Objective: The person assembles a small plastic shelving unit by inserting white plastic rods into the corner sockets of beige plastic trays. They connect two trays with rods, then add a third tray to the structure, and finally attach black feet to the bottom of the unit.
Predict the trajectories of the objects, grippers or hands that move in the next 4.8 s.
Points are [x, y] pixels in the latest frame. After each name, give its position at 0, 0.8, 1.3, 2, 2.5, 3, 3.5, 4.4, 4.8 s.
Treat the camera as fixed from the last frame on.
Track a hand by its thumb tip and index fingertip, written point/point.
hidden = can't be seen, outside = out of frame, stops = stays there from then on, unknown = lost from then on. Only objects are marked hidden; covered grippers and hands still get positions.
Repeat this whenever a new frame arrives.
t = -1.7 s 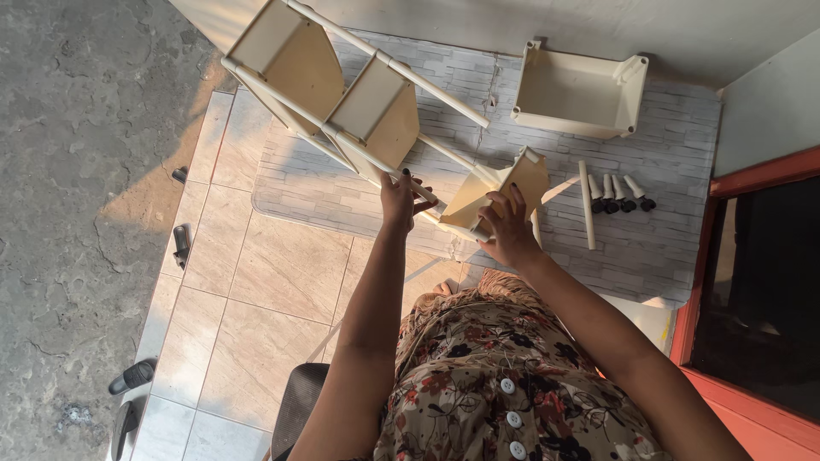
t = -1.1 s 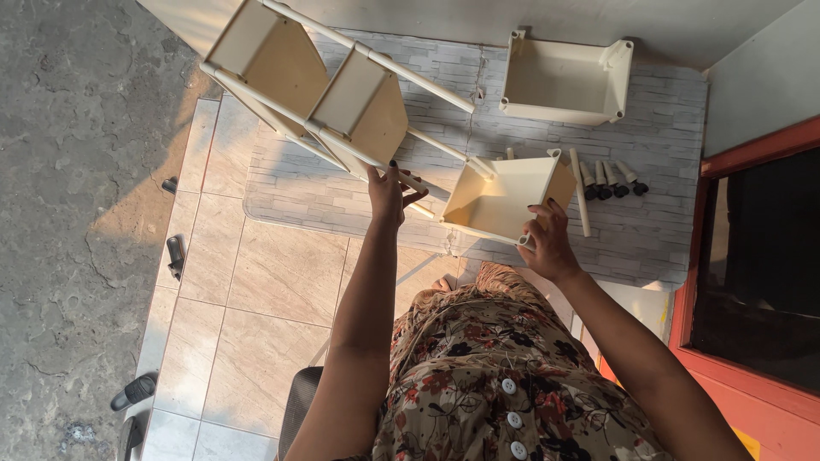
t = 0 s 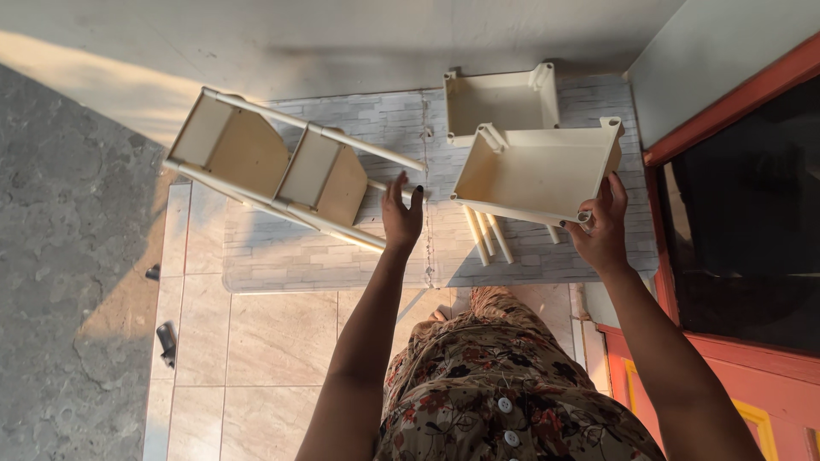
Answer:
beige plastic tray: [538, 173] [536, 78] [514, 61] [506, 72] [507, 69] [501, 75] stops
two-tray shelf frame: [269, 160] [269, 160] [269, 160] [269, 160] [269, 160] [264, 150] [272, 153] [280, 149] [316, 139]
white plastic rod: [348, 230] [348, 230] [348, 230] [348, 230] [348, 230] [332, 219] [364, 225] [374, 232] [396, 231]
white plastic rod: [384, 154] [384, 154] [384, 154] [384, 154] [384, 154] [391, 157] [385, 143] [401, 149] [442, 151]
white plastic rod: [379, 186] [379, 186] [379, 186] [379, 186] [379, 186] [394, 182] [401, 180] [408, 183] [433, 185]
white plastic rod: [352, 241] [352, 241] [352, 241] [352, 241] [352, 241] [381, 245] [383, 241] [387, 245] [409, 245]
left hand: [419, 191]/[405, 172] [458, 111]/[451, 95] [452, 112]/[446, 97] [448, 121]/[442, 98] [434, 119]/[431, 96] [361, 165]/[357, 141] [336, 211]/[308, 209] [352, 220]/[321, 210] [386, 221]/[352, 207]
right hand: [562, 220]/[578, 208] [609, 105]/[623, 78] [584, 79]/[585, 51] [575, 94]/[569, 70] [561, 99]/[557, 84] [499, 149]/[491, 137] [440, 168]/[433, 147] [439, 166]/[434, 163] [478, 172]/[476, 165]

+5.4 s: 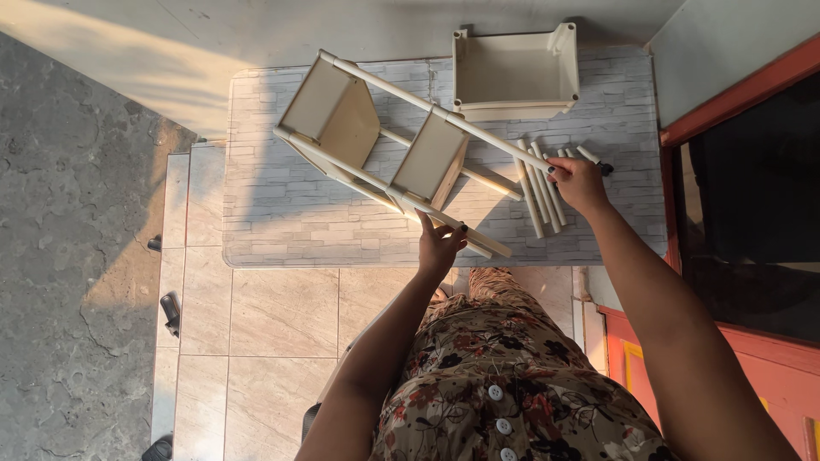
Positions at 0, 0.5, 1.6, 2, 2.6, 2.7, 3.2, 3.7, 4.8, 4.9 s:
white plastic rod: [455, 227] [465, 225] [448, 219] [447, 218] [447, 219] [447, 219] [451, 220] [452, 217] [482, 217] [495, 212]
left hand: [463, 228]/[413, 209] [400, 197]/[379, 191] [404, 176]/[400, 171] stops
right hand: [554, 169]/[548, 161] [521, 195]/[518, 183] [472, 234]/[476, 237] [471, 234]/[484, 234] [473, 223]/[486, 241] [477, 224]/[484, 244] [473, 231]/[487, 234] [476, 222]/[482, 231] [505, 230]/[517, 232] [518, 230]/[528, 232]

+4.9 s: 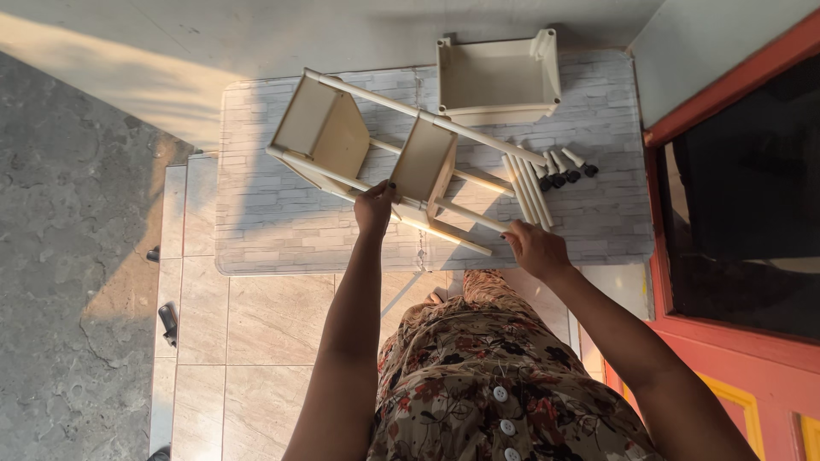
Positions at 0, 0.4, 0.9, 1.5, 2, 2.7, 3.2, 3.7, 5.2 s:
two-tray shelf frame: [365, 147] [375, 144] [378, 148] [375, 148] [374, 153] stops
white plastic rod: [477, 218] [538, 207] [550, 186] [538, 170] stops
white plastic rod: [501, 146] [501, 146] [501, 146] [501, 146] [500, 153] [497, 176] [481, 166] stops
left hand: [392, 185]/[387, 180] [408, 183]/[381, 167] [428, 174]/[399, 153] [430, 178]/[404, 154] [436, 175]/[406, 152] [436, 181]/[419, 165] [435, 147]/[429, 156] stops
right hand: [505, 235]/[516, 236] [554, 243]/[555, 229] [550, 227]/[553, 216] [546, 196]/[552, 186] [518, 159]/[510, 174] [503, 181]/[496, 208] [498, 188]/[501, 198] [497, 187]/[510, 192] [498, 187]/[514, 191]

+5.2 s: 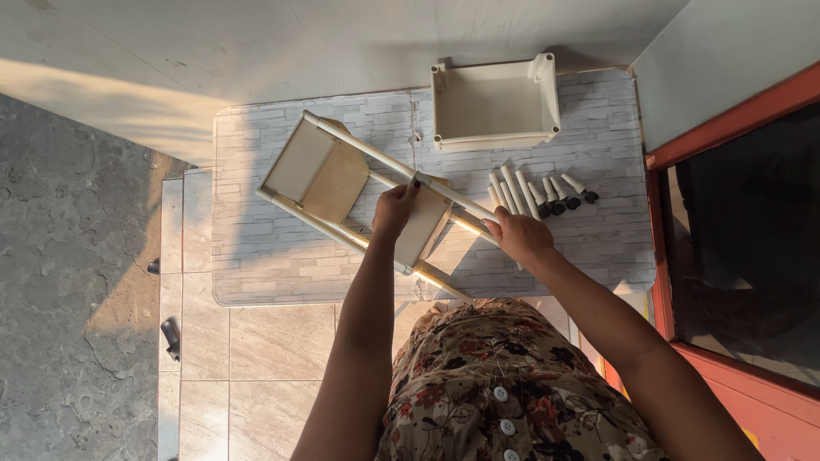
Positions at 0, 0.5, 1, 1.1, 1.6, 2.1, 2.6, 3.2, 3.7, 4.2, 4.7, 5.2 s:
two-tray shelf frame: [356, 195] [357, 193] [355, 190] [355, 189] [355, 191] [353, 192] [346, 212] [355, 211] [368, 201] [380, 180] [344, 206] [342, 210]
white plastic rod: [470, 206] [465, 203] [514, 198] [524, 201] [522, 215] [515, 214] stops
white plastic rod: [473, 228] [473, 228] [473, 228] [473, 228] [473, 228] [473, 228] [480, 230] [491, 224] [494, 220] [465, 232] [414, 268] [425, 270]
white plastic rod: [443, 284] [443, 284] [443, 284] [443, 284] [443, 284] [443, 284] [449, 288] [467, 292] [494, 276] [515, 221] [476, 203] [468, 190]
left hand: [417, 182]/[414, 189] [419, 180]/[414, 188] [416, 183]/[409, 190] [414, 185]/[408, 193] [410, 193]/[403, 198] [410, 194]/[405, 203] [391, 199]/[393, 214] [356, 221]/[361, 245] [334, 249]/[349, 257] [361, 264]/[354, 253] [357, 230]/[362, 224] [370, 234]/[376, 243]
right hand: [486, 222]/[502, 224] [489, 219]/[491, 237] [527, 228]/[528, 229] [526, 236]/[529, 232] [528, 245]/[533, 240] [527, 240]/[532, 231] [503, 235]/[507, 226] [509, 237]/[511, 246] [510, 230]/[512, 228] [488, 244]/[494, 230] [451, 269]/[450, 255] [466, 271]/[459, 258]

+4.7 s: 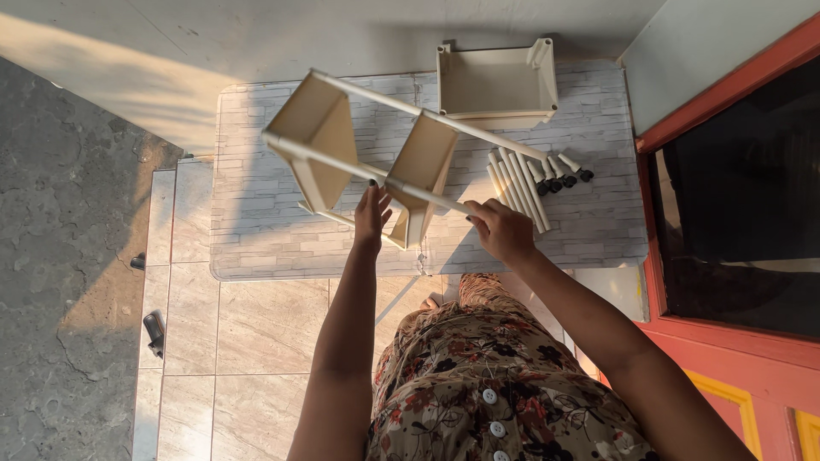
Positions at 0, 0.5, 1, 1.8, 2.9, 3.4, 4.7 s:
white plastic rod: [442, 201] [449, 211] [453, 210] [450, 218] stops
left hand: [373, 186]/[375, 185] [385, 192]/[389, 204] [403, 186]/[393, 186] [403, 189]/[401, 202] stops
right hand: [470, 218]/[468, 205] [481, 224]/[474, 212] [485, 216]/[486, 222] [478, 232]/[485, 242] [482, 232]/[493, 237] [482, 228]/[496, 239] [480, 230]/[473, 213]

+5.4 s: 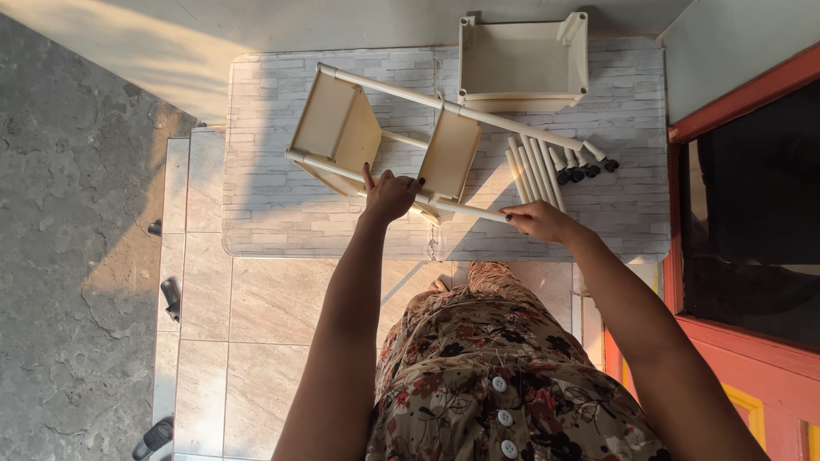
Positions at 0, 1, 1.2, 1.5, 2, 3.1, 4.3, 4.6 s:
two-tray shelf frame: [384, 141] [399, 144] [400, 144] [399, 143] [398, 146] [406, 138] [392, 141] [393, 141]
white plastic rod: [474, 211] [556, 180] [546, 179] stops
white plastic rod: [534, 133] [534, 133] [534, 133] [534, 133] [541, 139] [523, 168] [477, 185] [474, 188]
left hand: [418, 180]/[417, 191] [466, 170]/[436, 135] [465, 172]/[436, 137] [464, 173]/[435, 136] [464, 176]/[436, 138] [473, 159]/[459, 137] [462, 162]/[451, 169] [465, 161]/[458, 169]
right hand: [510, 222]/[501, 215] [560, 210]/[560, 203] [555, 202]/[559, 194] [558, 186]/[561, 186] [559, 147]/[546, 157] [553, 207]/[552, 195] [496, 213]/[485, 213] [485, 211]/[483, 217]

